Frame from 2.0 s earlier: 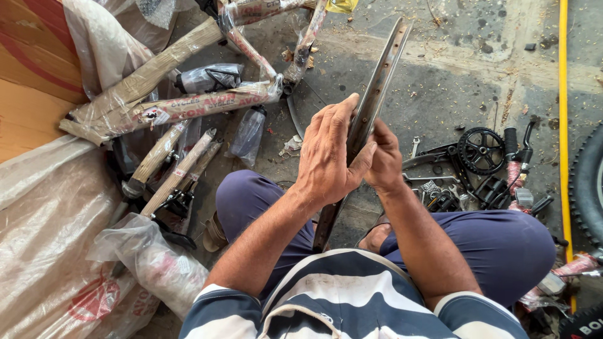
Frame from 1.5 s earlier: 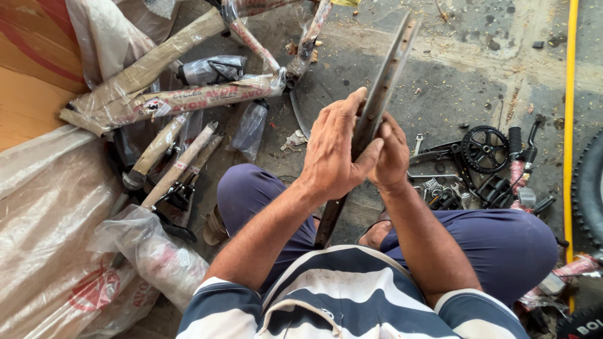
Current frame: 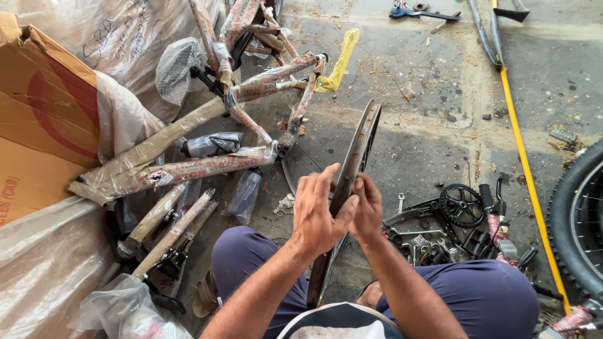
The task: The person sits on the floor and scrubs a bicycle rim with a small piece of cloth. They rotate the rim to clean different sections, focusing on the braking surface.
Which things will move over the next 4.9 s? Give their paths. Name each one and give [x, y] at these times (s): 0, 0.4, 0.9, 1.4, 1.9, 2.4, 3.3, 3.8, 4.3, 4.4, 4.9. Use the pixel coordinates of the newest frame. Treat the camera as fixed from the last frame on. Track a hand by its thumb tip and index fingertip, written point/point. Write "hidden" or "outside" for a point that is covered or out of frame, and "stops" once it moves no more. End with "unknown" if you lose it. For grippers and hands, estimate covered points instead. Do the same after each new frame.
left hand: [353, 201]/[334, 164] [354, 203]/[340, 161] [355, 202]/[334, 163] [354, 201]/[337, 159] [358, 203]/[337, 165] [357, 201]/[336, 163] [340, 184]/[341, 176] [338, 184]/[342, 174] [340, 183]/[343, 174] [339, 183]/[342, 175] [345, 180]/[342, 172]
right hand: [358, 178]/[347, 169] [360, 178]/[345, 176] [360, 180]/[351, 174] [360, 186]/[348, 177] [360, 186]/[354, 175] [357, 194]/[356, 170] [343, 184]/[340, 163] [343, 188]/[344, 164] [352, 185]/[347, 166] [347, 195]/[349, 166] [355, 178]/[342, 171]

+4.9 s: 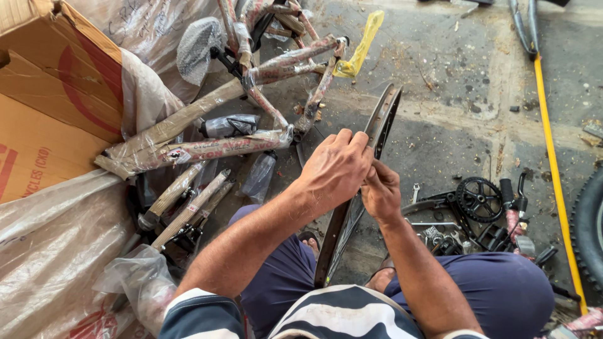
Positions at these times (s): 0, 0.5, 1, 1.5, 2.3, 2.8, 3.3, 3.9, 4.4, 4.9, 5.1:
metal spoked bicycle wheel rim: [356, 185] [354, 172] [357, 190] [359, 184] [352, 188] [357, 189] [364, 187] [368, 178] [370, 170] [376, 176] [368, 175]
small round metal spoke key: hidden hidden hidden [357, 182] hidden hidden hidden [375, 193] [372, 195] hidden hidden
left hand: [360, 164]/[358, 156] [321, 154]/[318, 156] [321, 210]/[317, 209] [347, 211]/[344, 176] [361, 198]/[350, 165] [362, 195]/[358, 182] [352, 185]/[371, 175] [367, 194]/[362, 181] [356, 185]/[367, 164] [359, 198]/[363, 178] [367, 199]/[370, 180]
right hand: [371, 163]/[357, 155] [365, 174]/[364, 166] [357, 179]/[358, 170] [356, 181]/[356, 173] [369, 171]/[356, 172] [366, 176]/[352, 179] [377, 175]/[356, 179] [382, 193]/[365, 187] [370, 179]/[360, 188] [378, 192]/[363, 188] [364, 195]/[359, 185]

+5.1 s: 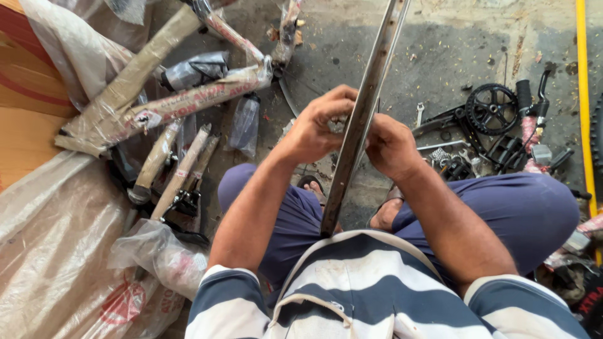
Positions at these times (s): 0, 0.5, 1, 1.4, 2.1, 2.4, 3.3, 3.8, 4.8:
metal spoked bicycle wheel rim: [365, 111] [356, 131] [342, 124] [340, 112] [342, 112] [340, 112] [350, 108] stops
small round metal spoke key: hidden hidden [345, 106] [335, 119] [338, 131] [339, 123] hidden hidden [362, 128]
left hand: [367, 143]/[368, 119] [367, 142]/[355, 97] [344, 135]/[335, 103] [336, 131]/[327, 101] [338, 137]/[327, 111] [343, 140]/[329, 109] [371, 151]/[338, 101] [371, 150]/[336, 101] [370, 148]/[328, 101]
right hand: [363, 134]/[356, 124] [368, 125]/[368, 108] [349, 101]/[332, 101] [332, 123]/[328, 99] [332, 136]/[328, 105] [336, 129]/[332, 112] [363, 127]/[344, 114] [370, 116]/[353, 126] [355, 136]/[351, 116]

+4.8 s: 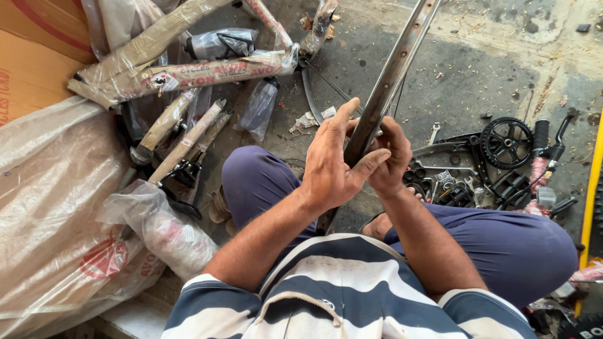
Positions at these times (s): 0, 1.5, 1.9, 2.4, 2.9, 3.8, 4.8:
metal spoked bicycle wheel rim: [374, 111] [373, 115] [374, 114] [373, 114] [375, 118] [375, 119] [359, 144]
left hand: [384, 155]/[352, 99] [383, 158]/[354, 103] [382, 157]/[360, 102] [381, 158]/[358, 102] [390, 161]/[362, 104] [371, 152]/[354, 103] [381, 120]/[379, 104]
right hand: [370, 140]/[371, 120] [372, 139]/[374, 119] [397, 129]/[379, 119] [385, 117]/[383, 115] [374, 150]/[389, 111] [372, 134]/[382, 107] [395, 128]/[399, 119]

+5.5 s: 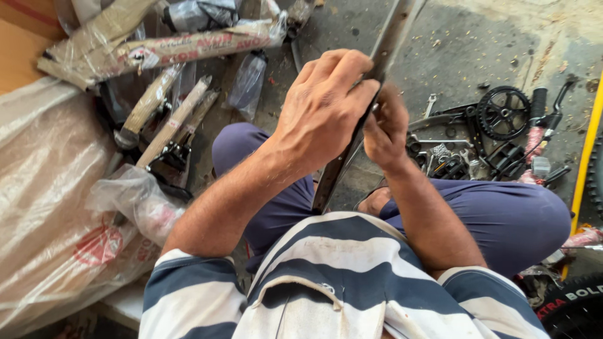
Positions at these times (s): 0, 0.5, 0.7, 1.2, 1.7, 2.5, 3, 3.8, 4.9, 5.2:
metal spoked bicycle wheel rim: [366, 99] [371, 91] [372, 82] [353, 100] [359, 102] [362, 89] [364, 90] [369, 79] stops
small round metal spoke key: hidden hidden [375, 101] [351, 101] [365, 98] hidden hidden hidden hidden hidden
left hand: [361, 104]/[370, 82] [356, 103]/[370, 80] [325, 221]/[340, 198] [270, 254]/[273, 250] [265, 185]/[266, 176] [223, 314]/[233, 296] [262, 337]/[266, 322] [356, 133]/[351, 85] [353, 105]/[360, 87] [356, 102]/[363, 84]
right hand: [366, 108]/[370, 87] [360, 122]/[370, 83] [364, 109]/[359, 88] [353, 118]/[358, 87] [364, 108]/[357, 80] [348, 126]/[352, 84] [344, 126]/[355, 80] [373, 103]/[366, 91] [355, 114]/[367, 84] [376, 94]/[374, 83]

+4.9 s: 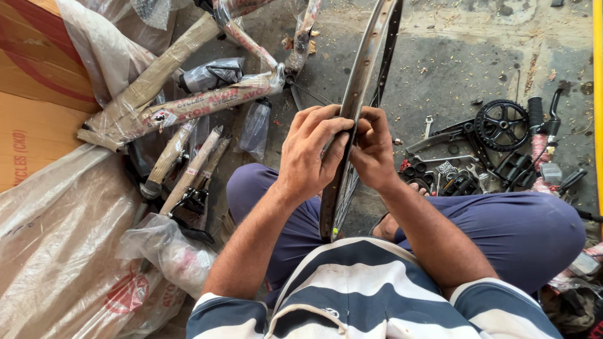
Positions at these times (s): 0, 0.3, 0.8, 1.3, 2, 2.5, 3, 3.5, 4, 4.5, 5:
metal spoked bicycle wheel rim: [356, 115] [356, 116] [358, 115] [359, 119] [365, 135] [366, 136] [365, 137] [370, 125] [366, 134] [358, 139] [373, 124]
left hand: [343, 138]/[347, 121] [345, 135]/[349, 119] [350, 134]/[354, 118] [335, 124]/[338, 105] [370, 127]/[372, 116] [373, 131]/[380, 117] [374, 123]/[383, 113] [371, 131]/[379, 117] [333, 86]/[351, 82] [338, 148]/[327, 153] [354, 197]/[358, 159]
right hand: [348, 144]/[355, 118] [367, 124]/[364, 115] [353, 141]/[358, 108] [367, 113]/[353, 113] [380, 95]/[386, 95] [367, 124]/[375, 115] [373, 124]/[382, 122] [374, 119]/[372, 118] [352, 92]/[355, 79] [340, 105]/[352, 83] [497, 43]/[473, 54]

